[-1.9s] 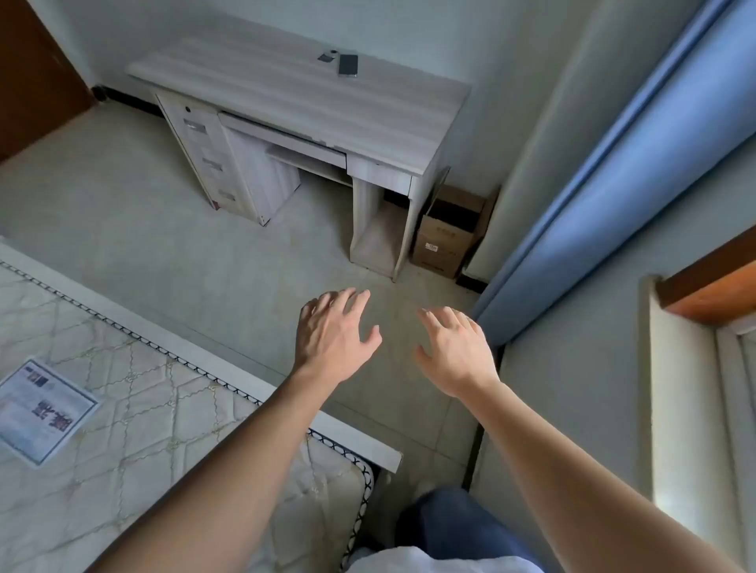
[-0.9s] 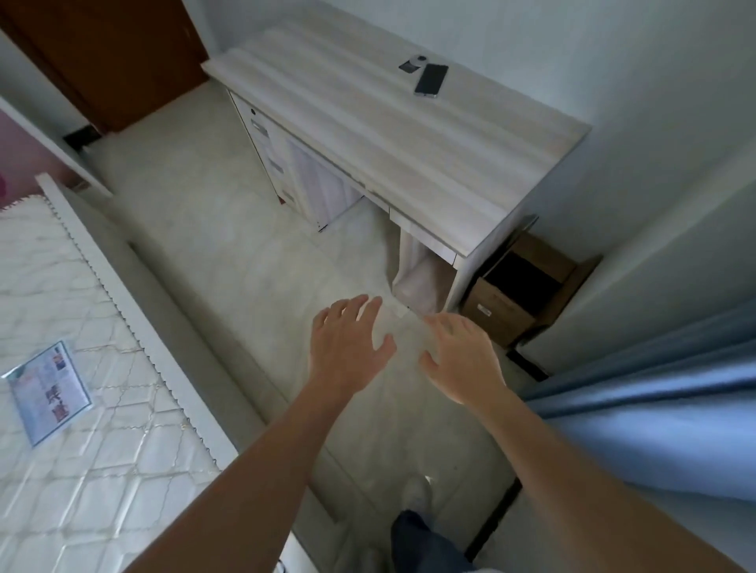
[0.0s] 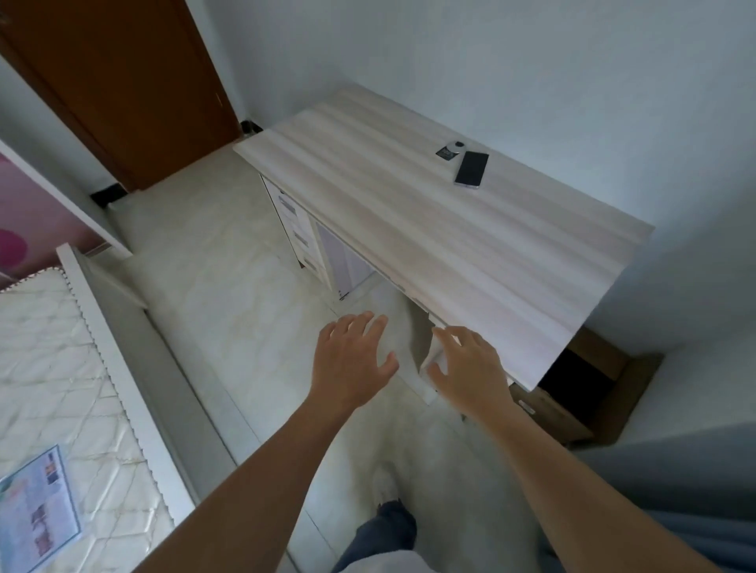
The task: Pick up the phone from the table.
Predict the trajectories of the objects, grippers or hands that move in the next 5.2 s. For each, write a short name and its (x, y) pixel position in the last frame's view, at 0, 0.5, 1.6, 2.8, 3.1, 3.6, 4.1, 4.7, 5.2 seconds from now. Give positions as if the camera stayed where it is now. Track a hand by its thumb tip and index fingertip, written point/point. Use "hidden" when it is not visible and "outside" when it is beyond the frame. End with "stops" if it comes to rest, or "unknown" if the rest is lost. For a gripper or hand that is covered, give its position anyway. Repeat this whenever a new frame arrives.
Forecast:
black smartphone: (471, 168) (471, 168) (471, 168) (481, 170) (481, 173) (485, 176) (469, 146) (440, 127) (417, 131)
left hand: (391, 353)/(379, 322) (362, 255)/(355, 235) (414, 168)/(415, 160) (485, 178)/(482, 153) (486, 180)/(480, 157) (489, 174)/(478, 171) (477, 139)/(473, 141) (448, 117)/(450, 115) (425, 121)/(425, 122)
right hand: (432, 364)/(438, 332) (403, 273)/(410, 251) (444, 198)/(457, 190) (464, 203)/(489, 199) (464, 205)/(489, 201) (464, 202)/(489, 199) (487, 155)/(507, 160) (438, 135)/(437, 139) (414, 136)/(411, 136)

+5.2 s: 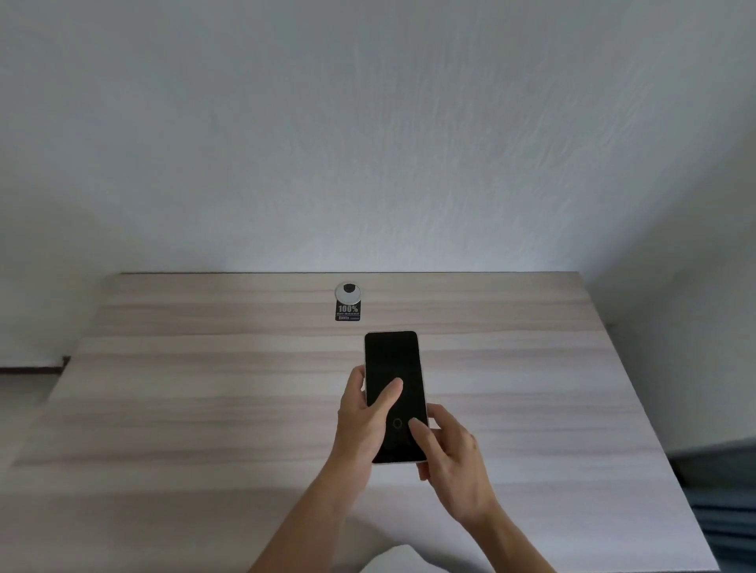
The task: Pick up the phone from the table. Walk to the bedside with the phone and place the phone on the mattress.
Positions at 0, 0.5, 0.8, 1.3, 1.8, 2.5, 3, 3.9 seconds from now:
black smartphone: (396, 397) (369, 454) outside outside outside hidden hidden hidden
left hand: (402, 380)/(387, 367) (361, 424)/(343, 414) (299, 540)/(277, 538) outside outside outside outside unknown
right hand: (413, 421)/(405, 421) (391, 468)/(383, 470) outside outside outside outside outside unknown

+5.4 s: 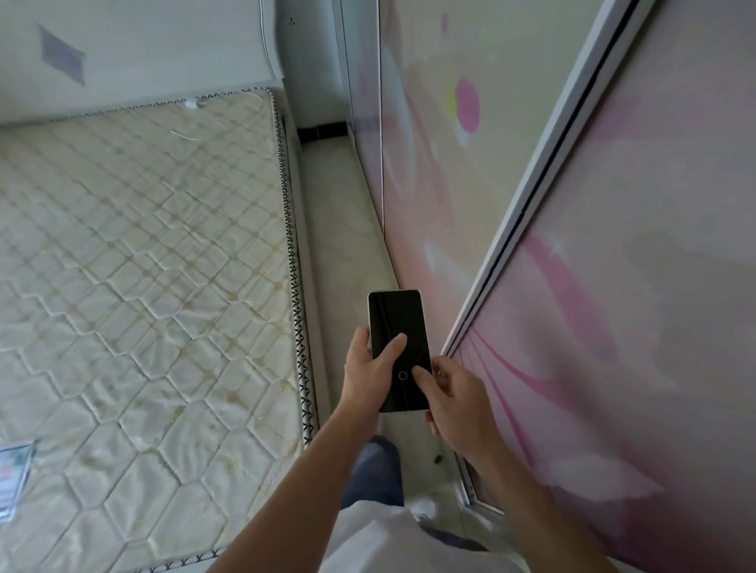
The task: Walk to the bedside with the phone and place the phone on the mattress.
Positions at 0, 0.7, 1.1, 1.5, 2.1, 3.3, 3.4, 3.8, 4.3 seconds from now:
black smartphone: (399, 351) (311, 188) (284, 153) (283, 100) (291, 54) outside outside outside outside
left hand: (402, 339)/(394, 336) (311, 178)/(307, 180) (283, 142)/(278, 145) (283, 90)/(279, 93) (291, 48)/(287, 49) outside outside outside outside
right hand: (415, 371)/(416, 384) (316, 190)/(320, 204) (289, 152)/(292, 163) (290, 98)/(291, 104) (297, 50)/(298, 57) outside outside outside outside

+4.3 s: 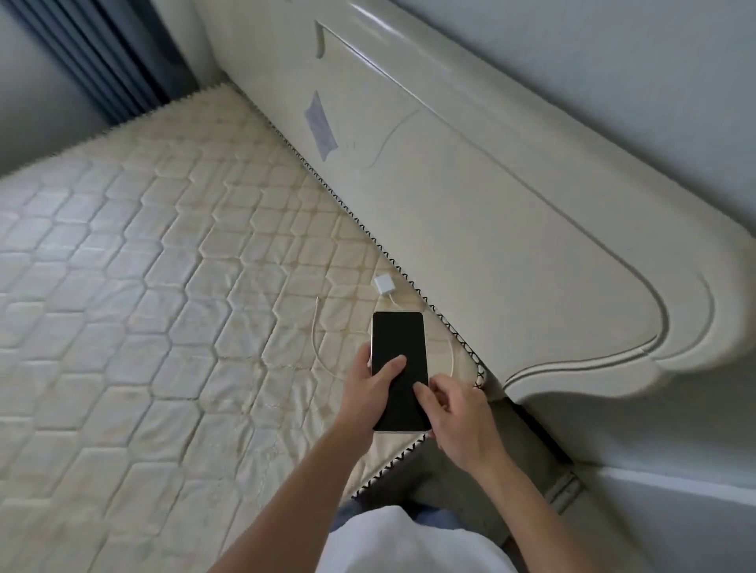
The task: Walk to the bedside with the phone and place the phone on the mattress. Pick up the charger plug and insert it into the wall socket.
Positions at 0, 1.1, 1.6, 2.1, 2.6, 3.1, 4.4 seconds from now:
black smartphone: (400, 371) (379, 353) (378, 347) stops
white charger plug: (384, 284) (384, 284) (384, 284) (384, 284) (383, 285) (383, 289) (633, 460)
white charging cable: (337, 375) (337, 375) (337, 375) (337, 375) (337, 375) (403, 399) (459, 448)
left hand: (403, 361)/(396, 351) (378, 353)/(374, 350) (378, 344)/(368, 344) (367, 340)/(350, 335) (365, 357)/(345, 319) (364, 360)/(346, 320) (581, 370)/(627, 342)
right hand: (418, 383)/(431, 412) (389, 358)/(395, 369) (408, 377)/(409, 353) (405, 359)/(409, 345) (378, 295)/(392, 282) (374, 293)/(390, 288) (616, 446)/(618, 452)

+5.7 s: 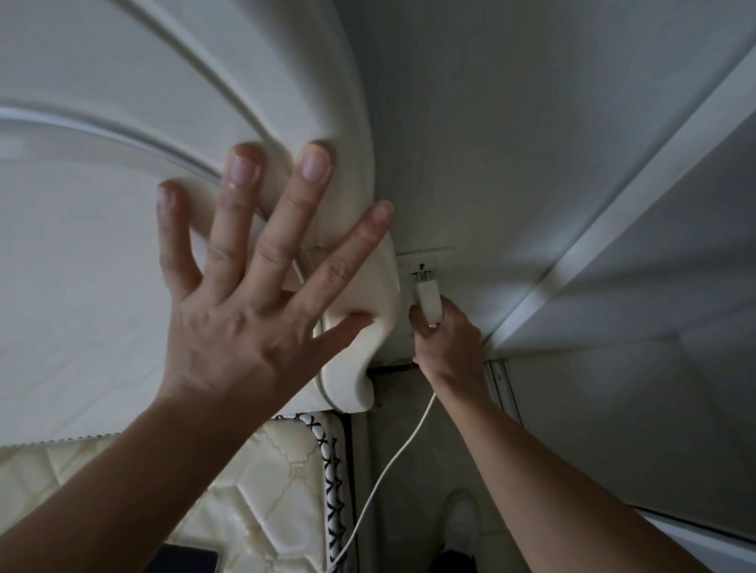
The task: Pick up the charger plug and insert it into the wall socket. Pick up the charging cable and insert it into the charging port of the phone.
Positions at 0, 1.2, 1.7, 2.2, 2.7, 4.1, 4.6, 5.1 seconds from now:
white charger plug: (429, 300) (422, 282) (423, 283) (424, 292) (424, 292) hidden hidden hidden
white charging cable: (369, 502) (378, 483) (377, 478) (387, 448) stops
left hand: (372, 303)/(368, 201) (372, 300)/(361, 192) (367, 302)/(355, 200) (367, 390)/(376, 205) unknown
right hand: (411, 305)/(418, 308) (411, 290)/(426, 305) (406, 289)/(423, 309) (425, 306)/(455, 281) unknown

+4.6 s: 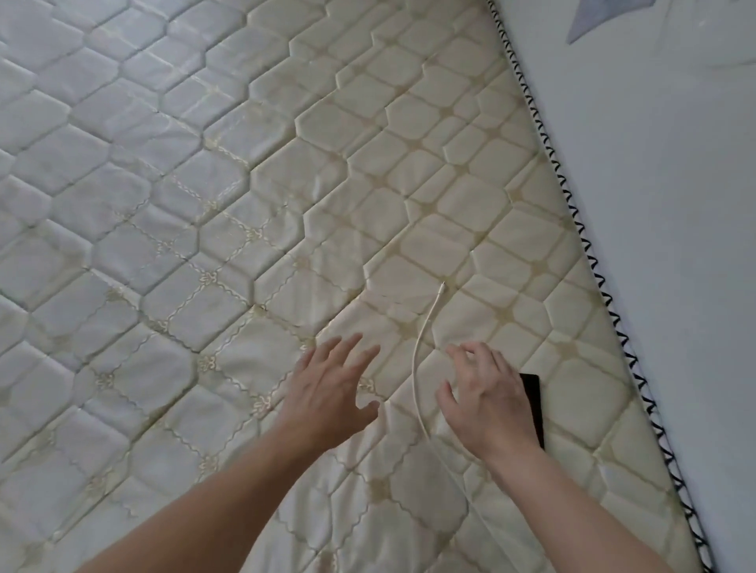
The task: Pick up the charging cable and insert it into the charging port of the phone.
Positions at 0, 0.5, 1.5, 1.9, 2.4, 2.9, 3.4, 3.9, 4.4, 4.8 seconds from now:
black smartphone: (532, 408) (532, 408) (532, 408) (519, 428) (516, 374) (516, 358) (517, 354) stops
white charging cable: (449, 470) (449, 470) (435, 477) (487, 554) (464, 544) (433, 507) (423, 498) (419, 497) (420, 494) (414, 491)
left hand: (383, 399)/(378, 336) (381, 401)/(378, 318) (414, 416)/(421, 339) (547, 502)/(563, 437) (534, 442)/(560, 386) (535, 388)/(543, 323) (533, 383)/(546, 321) (534, 385)/(547, 321) (531, 388)/(556, 315) (528, 387)/(561, 310)
right hand: (448, 387)/(451, 359) (430, 335)/(446, 337) (525, 415)/(516, 430) (589, 522)/(578, 539) (555, 485)/(565, 524) (528, 437)/(527, 449) (521, 429)/(525, 442) (517, 426)/(525, 445) (519, 419)/(522, 435) (513, 417)/(519, 435)

